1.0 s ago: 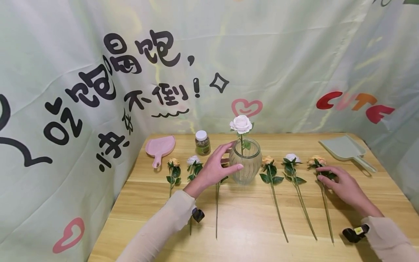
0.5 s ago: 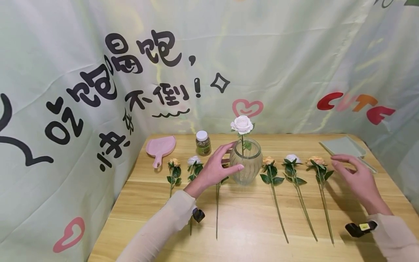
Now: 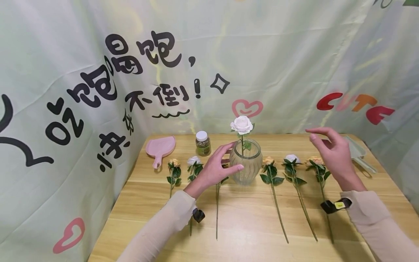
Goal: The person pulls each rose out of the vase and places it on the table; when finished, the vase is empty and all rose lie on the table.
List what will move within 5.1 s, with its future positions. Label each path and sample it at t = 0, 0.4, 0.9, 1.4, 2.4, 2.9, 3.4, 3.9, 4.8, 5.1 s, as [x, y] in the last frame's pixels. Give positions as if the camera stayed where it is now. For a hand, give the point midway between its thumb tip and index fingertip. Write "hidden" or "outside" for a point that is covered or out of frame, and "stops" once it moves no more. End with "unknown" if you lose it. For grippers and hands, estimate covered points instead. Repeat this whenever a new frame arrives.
white rose with green stem: [242, 137] [242, 137] [239, 138] [239, 138] [295, 84] [343, 76] [382, 106] [395, 141] [353, 187] [353, 186]
right hand: [314, 134] [276, 132] [248, 148] [243, 145] [287, 102] [329, 98] [369, 123] [390, 153] [356, 200] [355, 198]

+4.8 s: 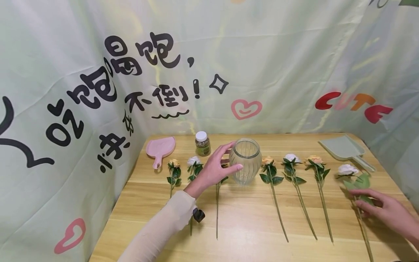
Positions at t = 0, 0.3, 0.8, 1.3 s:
right hand: [355, 198] [354, 196] [360, 194] [369, 188]

